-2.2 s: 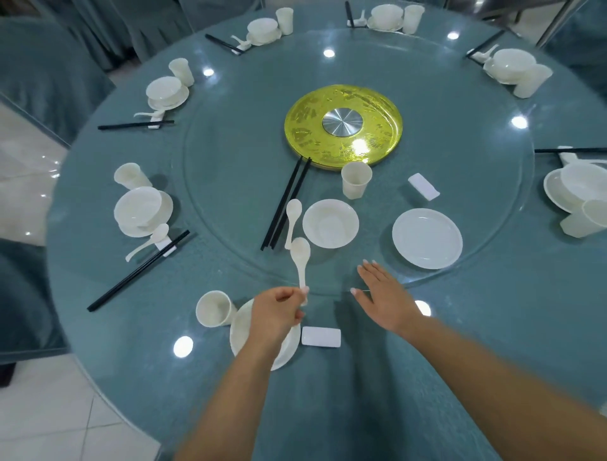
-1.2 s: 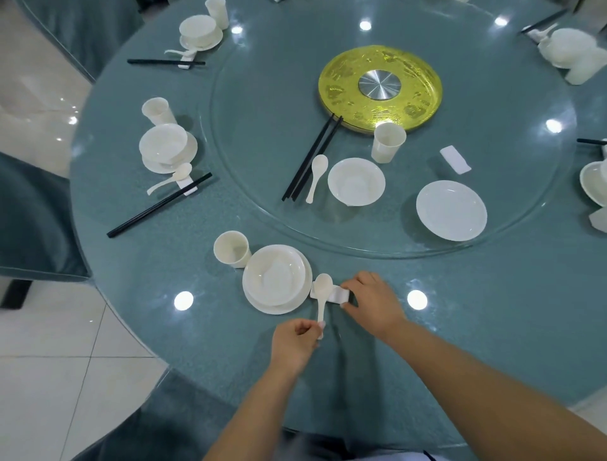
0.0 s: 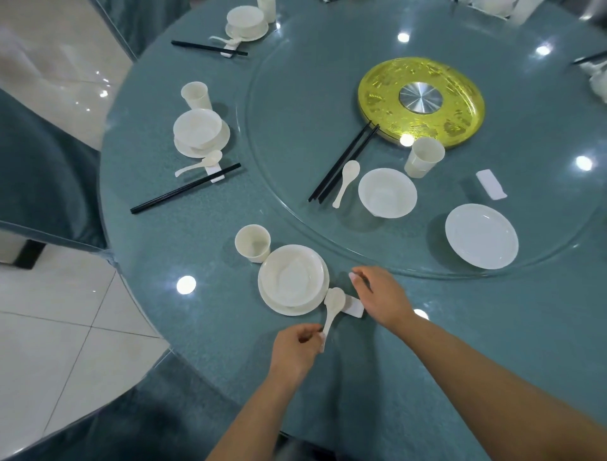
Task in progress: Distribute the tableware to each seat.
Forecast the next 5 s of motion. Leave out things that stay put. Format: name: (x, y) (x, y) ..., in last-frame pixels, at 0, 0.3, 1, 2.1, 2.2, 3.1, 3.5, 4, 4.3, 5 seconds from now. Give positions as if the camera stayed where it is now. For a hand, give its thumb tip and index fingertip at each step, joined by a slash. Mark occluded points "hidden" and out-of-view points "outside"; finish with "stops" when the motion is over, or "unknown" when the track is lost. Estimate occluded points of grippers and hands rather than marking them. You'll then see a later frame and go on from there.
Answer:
white ceramic spoon: (332, 312) (330, 316) (330, 316) (330, 316) (330, 316) (333, 310) (335, 311) (322, 305) stops
left hand: (322, 335)/(325, 330) (290, 329)/(291, 322) (269, 319)/(265, 308) (231, 271)/(234, 239) (231, 272)/(222, 249) (332, 328)/(320, 331) (329, 324)/(326, 342) (316, 317)/(317, 335) stops
right hand: (353, 274)/(359, 282) (340, 266)/(338, 281) (312, 262)/(319, 264) (271, 244)/(262, 229) (277, 243)/(271, 222) (354, 312)/(356, 298) (352, 317)/(348, 300) (343, 312)/(344, 297) stops

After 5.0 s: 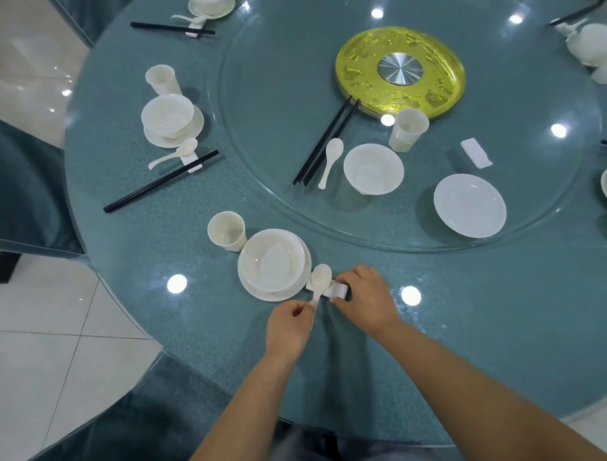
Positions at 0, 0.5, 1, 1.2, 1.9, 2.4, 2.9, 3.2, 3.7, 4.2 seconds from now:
white ceramic spoon: (319, 287) (319, 282) (311, 300) stops
white chopstick rest: (476, 153) (476, 153) (476, 153) (476, 153) (476, 153) (461, 158) (431, 182) (409, 230) (398, 268) (392, 263)
left hand: (311, 298)/(314, 318) (315, 289)/(315, 297) (327, 243)/(326, 249) (328, 222)/(325, 225) (342, 151)/(339, 156) (358, 142)/(359, 145) (395, 189)/(399, 193) (395, 235)/(396, 242) (380, 256)/(384, 252) (374, 250)/(374, 244)
right hand: (333, 292)/(336, 279) (375, 264)/(375, 249) (380, 260)/(400, 224) (384, 249)/(398, 218) (455, 170)/(467, 164) (462, 169)/(474, 170) (438, 190)/(445, 184) (416, 238)/(422, 226) (407, 278)/(414, 260) (396, 275)/(400, 259)

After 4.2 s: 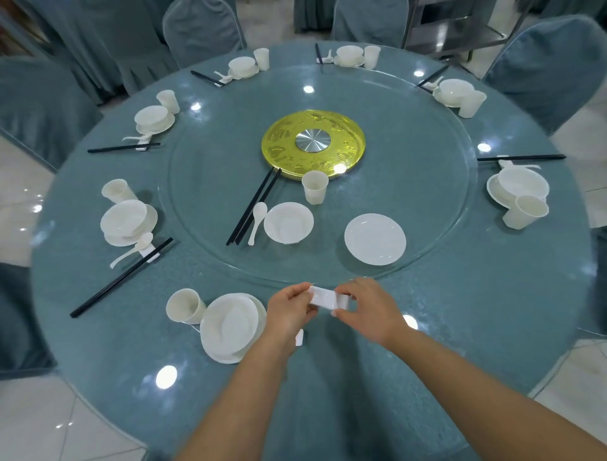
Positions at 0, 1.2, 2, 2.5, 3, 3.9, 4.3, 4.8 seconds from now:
white chopstick rest: (328, 298) (325, 243) stops
pair of black chopsticks: (250, 205) (251, 203) (247, 203) (254, 179) (322, 220) (316, 265) (302, 281) (285, 290)
left hand: (310, 291)/(311, 286) (238, 238)/(229, 233) (234, 237)/(230, 250) (250, 228)/(251, 241) (304, 286)/(304, 299) (316, 327)/(316, 319) (304, 340)/(305, 335) (287, 348)/(292, 343)
right hand: (332, 309)/(334, 294) (330, 262)/(340, 253) (327, 252)/(340, 244) (316, 221)/(317, 225) (315, 224)/(312, 234) (308, 270)/(310, 274) (296, 285)/(297, 290) (279, 293)/(283, 297)

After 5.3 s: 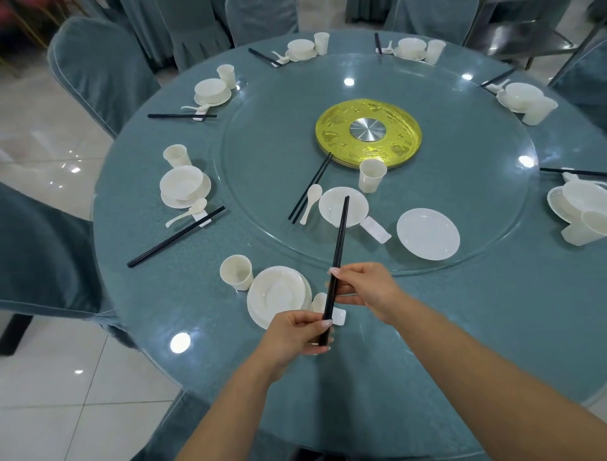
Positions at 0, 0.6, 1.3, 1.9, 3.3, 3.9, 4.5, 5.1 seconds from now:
pair of black chopsticks: (335, 271) (334, 286) (341, 342) (335, 345) (333, 351) stops
small white plate: (428, 234) (428, 234) (428, 234) (428, 234) (428, 234) (428, 234) (436, 234) (449, 257)
left hand: (331, 324)/(332, 323) (336, 343)/(328, 337) (317, 339)/(312, 333) (305, 342)/(300, 337) (311, 310)/(307, 302) (332, 268)/(325, 253) (376, 265)/(366, 252) (390, 277)/(380, 257)
right hand: (331, 272)/(329, 279) (328, 288)/(328, 294) (335, 341)/(341, 348) (330, 341)/(340, 349) (359, 284)/(361, 276) (382, 284)/(386, 255) (458, 249)/(460, 262) (478, 279)/(471, 284)

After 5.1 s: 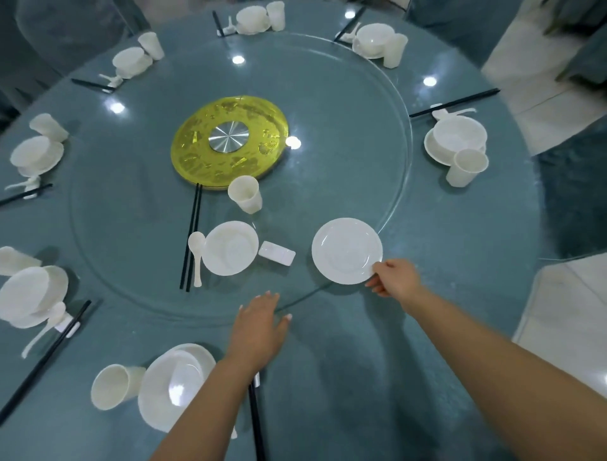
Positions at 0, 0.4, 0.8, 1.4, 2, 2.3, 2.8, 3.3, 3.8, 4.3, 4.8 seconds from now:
small white plate: (347, 251) (379, 281) (389, 291) (396, 286) stops
left hand: (288, 310)/(275, 287) (305, 317)/(279, 285) (308, 318)/(283, 283) (279, 325)/(261, 298) (197, 399)/(183, 375) (157, 440)/(140, 423) (152, 460)/(131, 446) outside/(132, 446) outside outside outside
right hand: (377, 268)/(372, 277) (412, 301)/(408, 309) (422, 309)/(420, 319) (405, 287)/(406, 301) (260, 331)/(261, 340) (218, 348)/(215, 344) (191, 373)/(188, 356) (224, 377)/(220, 360) outside outside unknown

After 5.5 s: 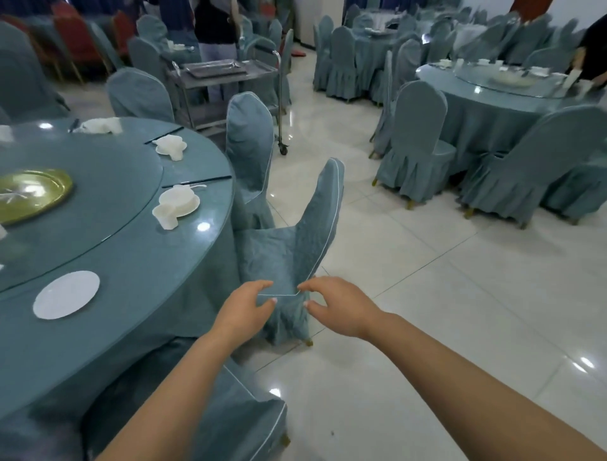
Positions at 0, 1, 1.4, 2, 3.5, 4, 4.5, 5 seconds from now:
left hand: (274, 298)/(270, 280) (242, 222)/(222, 216) (205, 214)/(186, 210) (83, 196)/(63, 192) (1, 230)/outside outside outside (4, 318)/outside
right hand: (304, 299)/(299, 284) (264, 206)/(249, 203) (228, 193)/(213, 191) (110, 189)/(102, 188) (8, 221)/(4, 217) (0, 212)/outside (27, 236)/outside (30, 283)/(1, 290)

